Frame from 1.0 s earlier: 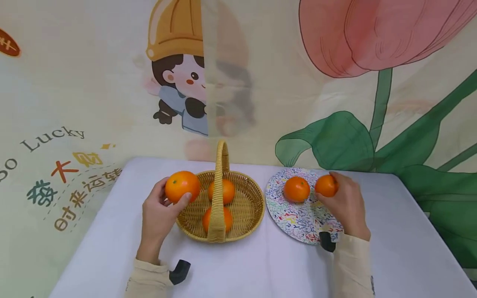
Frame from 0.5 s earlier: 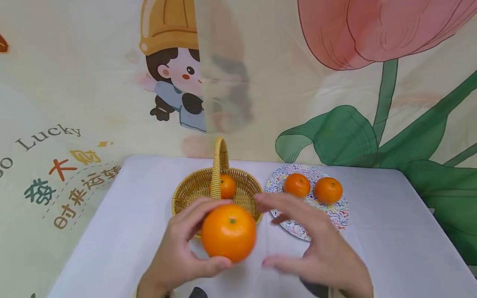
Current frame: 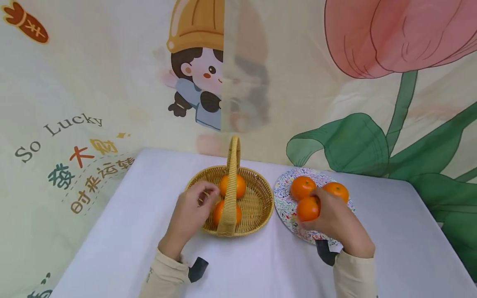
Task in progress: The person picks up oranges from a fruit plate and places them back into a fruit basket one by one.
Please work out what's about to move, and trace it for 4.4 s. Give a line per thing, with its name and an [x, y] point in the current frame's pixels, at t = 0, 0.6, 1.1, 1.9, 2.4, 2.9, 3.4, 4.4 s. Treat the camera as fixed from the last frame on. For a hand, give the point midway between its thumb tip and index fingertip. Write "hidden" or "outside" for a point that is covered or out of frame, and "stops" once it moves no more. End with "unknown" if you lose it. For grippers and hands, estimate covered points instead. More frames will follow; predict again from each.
orange: [309, 209] [304, 214] [300, 216] stops
orange: [227, 214] [229, 211] [244, 207] [333, 220] [313, 218] [313, 218] hidden hidden
orange: [233, 186] [233, 186] [233, 186] [244, 195] [200, 174] [292, 193] [321, 178] [318, 180]
left hand: [219, 197] [226, 209] [237, 195] [241, 193] [204, 175] [238, 203] [233, 195] unknown
right hand: [302, 211] [302, 217] [240, 208] [328, 220] [284, 199] [297, 181] [317, 175] unknown

